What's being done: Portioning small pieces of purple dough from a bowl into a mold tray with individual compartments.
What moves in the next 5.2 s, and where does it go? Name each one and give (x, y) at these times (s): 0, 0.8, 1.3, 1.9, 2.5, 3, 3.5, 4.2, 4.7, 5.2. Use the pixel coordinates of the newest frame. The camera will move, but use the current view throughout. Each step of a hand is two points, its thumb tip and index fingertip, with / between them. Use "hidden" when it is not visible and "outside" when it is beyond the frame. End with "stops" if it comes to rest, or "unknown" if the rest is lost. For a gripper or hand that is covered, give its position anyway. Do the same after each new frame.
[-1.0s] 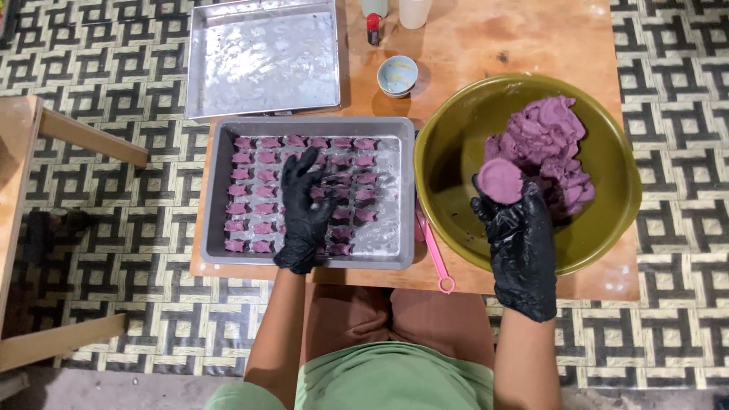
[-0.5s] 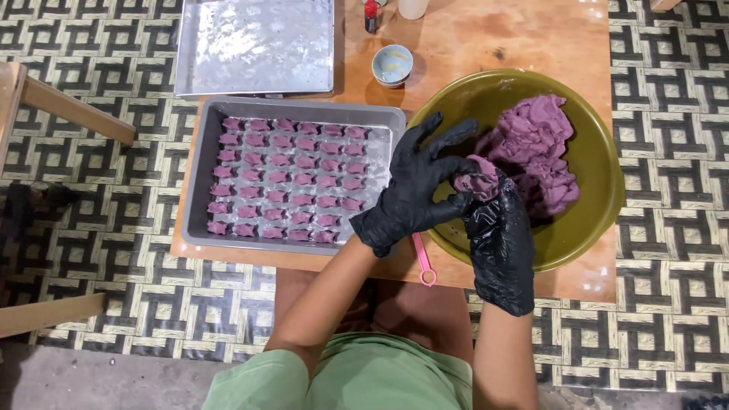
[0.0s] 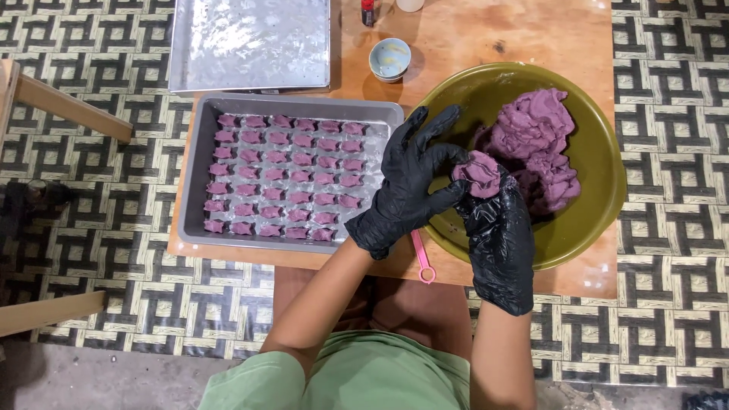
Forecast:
handful of purple dough: (477, 174) (482, 174) (486, 170) (492, 167) (495, 167) (493, 167) (493, 166) (483, 171) (481, 171) (476, 173)
left hand: (468, 177)/(466, 150) (482, 183)/(467, 158) (491, 181)/(460, 127) (491, 178)/(479, 155) (495, 179)/(483, 154) (494, 183)/(482, 155) (497, 185)/(478, 156) (492, 191)/(465, 156) (496, 188)/(466, 145) (483, 195)/(463, 155)
right hand: (522, 199)/(520, 175) (514, 194)/(506, 173) (524, 187)/(509, 163) (527, 190)/(514, 168) (519, 193)/(509, 166) (507, 186)/(506, 157) (503, 194)/(514, 162) (491, 196)/(494, 160) (490, 198)/(489, 161) (491, 190)/(492, 159)

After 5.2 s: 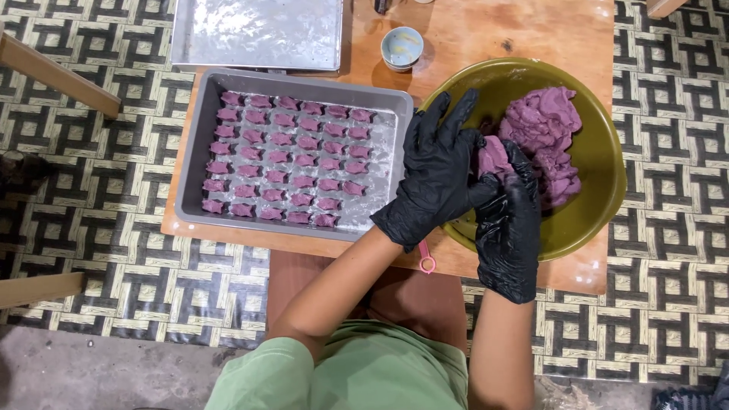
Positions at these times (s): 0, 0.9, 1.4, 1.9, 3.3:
handful of purple dough: (493, 158) (488, 173) (497, 173) (510, 173) hidden
small metal mold filled with purple dough: hidden hidden (494, 187) (476, 169) (363, 194)
left hand: (498, 181)/(480, 141) (501, 208)/(504, 131) (498, 197)/(504, 152) (487, 189)/(478, 150) (337, 200)/(337, 172)
right hand: (510, 175)/(511, 145) (504, 172)/(501, 156) (480, 202)/(504, 172) (533, 178)/(521, 162) (365, 206)/(374, 186)

